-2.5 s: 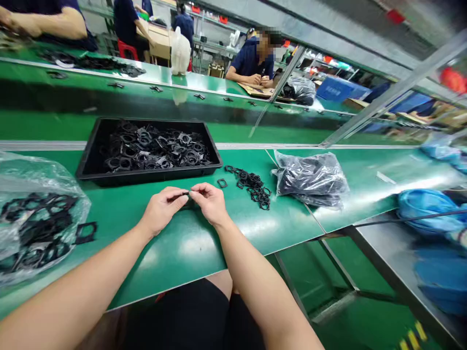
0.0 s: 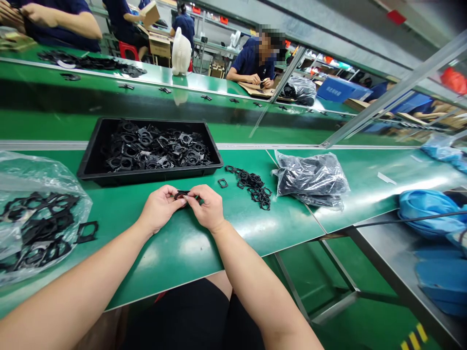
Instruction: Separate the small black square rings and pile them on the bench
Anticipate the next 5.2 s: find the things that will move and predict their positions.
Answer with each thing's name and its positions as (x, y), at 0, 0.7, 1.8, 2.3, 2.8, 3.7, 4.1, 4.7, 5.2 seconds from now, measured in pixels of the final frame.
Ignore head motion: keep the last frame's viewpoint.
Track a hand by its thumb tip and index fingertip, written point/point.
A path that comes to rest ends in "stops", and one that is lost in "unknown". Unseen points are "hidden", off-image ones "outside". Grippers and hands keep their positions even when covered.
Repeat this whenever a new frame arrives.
small black square ring: (223, 183) (223, 183) (223, 183) (223, 183) (223, 183) (224, 184) (225, 183) (232, 187) (226, 190)
black plastic frame with round hole: (88, 231) (88, 231) (88, 231) (88, 231) hidden hidden hidden (91, 228) (129, 207)
left hand: (188, 201)/(179, 195) (189, 200)/(181, 199) (185, 195)/(176, 185) (185, 196)/(178, 182) (184, 204)/(178, 191) (184, 196)/(180, 190) (183, 196)/(178, 188) (115, 235)/(109, 221) (143, 212)/(138, 200)
right hand: (187, 196)/(188, 199) (189, 192)/(187, 193) (188, 197)/(189, 196) (188, 198)/(190, 199) (189, 202)/(189, 200) (214, 188)/(219, 187) (223, 189)/(221, 187) (234, 189)/(228, 186) (233, 187)/(224, 194)

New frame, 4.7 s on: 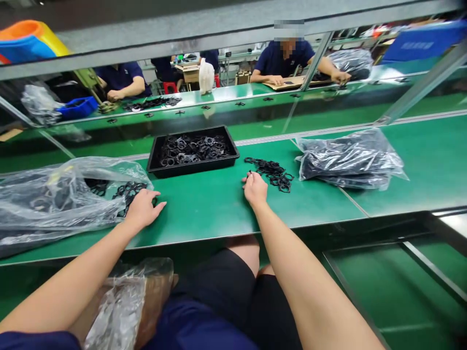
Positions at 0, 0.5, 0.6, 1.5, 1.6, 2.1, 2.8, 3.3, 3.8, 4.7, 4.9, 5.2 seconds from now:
small black square ring: (249, 174) (243, 176) (243, 176) (213, 181) (210, 182) (211, 182) (212, 185) (210, 183) stops
black plastic frame with round hole: (154, 201) (174, 189) (187, 185) (206, 184) stops
left hand: (166, 204)/(163, 197) (181, 188)/(178, 183) (196, 187)/(192, 180) (212, 185)/(210, 177) (213, 186)/(212, 177) (212, 187)/(210, 179) (214, 189)/(214, 181) (213, 188)/(213, 180) (209, 179)/(211, 181) stops
right hand: (250, 175)/(246, 174) (247, 172)/(242, 180) (247, 172)/(242, 180) (214, 175)/(214, 178) (213, 179)/(213, 181) (214, 181)/(215, 180) (212, 184)/(214, 179) stops

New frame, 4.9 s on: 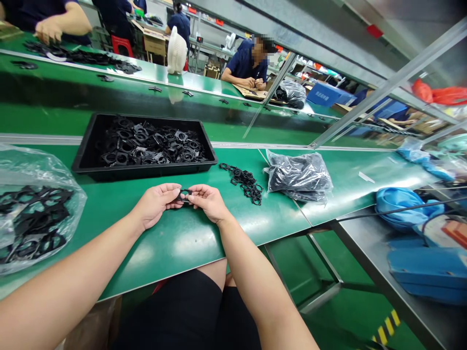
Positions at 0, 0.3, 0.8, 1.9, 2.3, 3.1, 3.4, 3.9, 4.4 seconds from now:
left hand: (183, 191)/(182, 189) (183, 190)/(182, 192) (185, 192)/(186, 191) (185, 193)/(190, 198) (188, 199)/(191, 202) (183, 191)/(187, 194) stops

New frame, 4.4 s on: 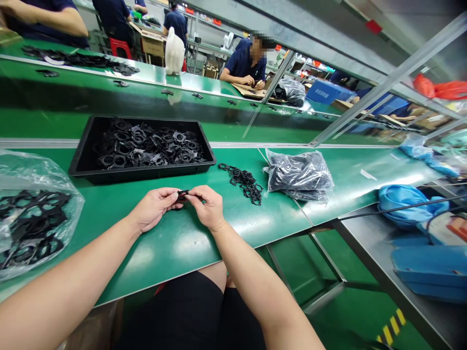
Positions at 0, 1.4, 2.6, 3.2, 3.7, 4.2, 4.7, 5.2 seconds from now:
left hand: (181, 195)/(184, 193) (180, 190)/(179, 192) (187, 202)/(184, 199) (187, 203)/(186, 201) (185, 200)/(187, 195) stops

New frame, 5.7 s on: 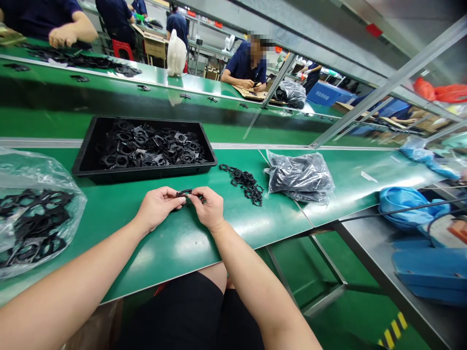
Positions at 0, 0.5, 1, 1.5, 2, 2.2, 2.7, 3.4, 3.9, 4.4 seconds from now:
small black square ring: (185, 193) (186, 195) (183, 191) (183, 193) (185, 193) (185, 195) (185, 197) (195, 187) hidden hidden
black plastic frame with round hole: (185, 193) (185, 196) (183, 192) (183, 194) (185, 195) (185, 197) (185, 198) (194, 188) hidden hidden
left hand: (186, 200)/(180, 197) (187, 201)/(183, 199) (181, 190)/(178, 190) (181, 190)/(179, 189) (182, 193)/(184, 192) (182, 194)/(184, 191) (185, 198)/(183, 197) (181, 192)/(181, 189) (177, 191)/(178, 186) (183, 194)/(180, 189)
right hand: (190, 194)/(191, 196) (191, 193)/(191, 192) (188, 194)/(190, 190) (190, 196)/(187, 187) (190, 193)/(188, 192) (188, 196)/(188, 193) (189, 198)/(192, 198) (197, 189)/(200, 189) (190, 165)/(192, 160) (230, 184)/(228, 185)

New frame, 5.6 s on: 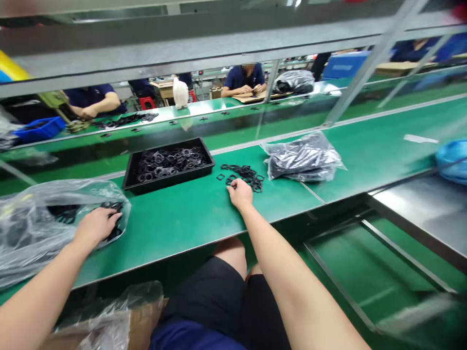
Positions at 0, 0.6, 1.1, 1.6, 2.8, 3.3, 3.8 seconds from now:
black plastic frame with round hole: (115, 212) (132, 199) (159, 198) (181, 197) stops
small black square ring: (233, 184) (231, 183) (229, 183) (229, 184) (189, 192) stops
left hand: (122, 213)/(117, 215) (137, 200)/(131, 201) unknown
right hand: (229, 186)/(231, 185) (230, 185)/(231, 183) (230, 184)/(228, 184) (230, 184)/(228, 185) (186, 188)/(189, 188) stops

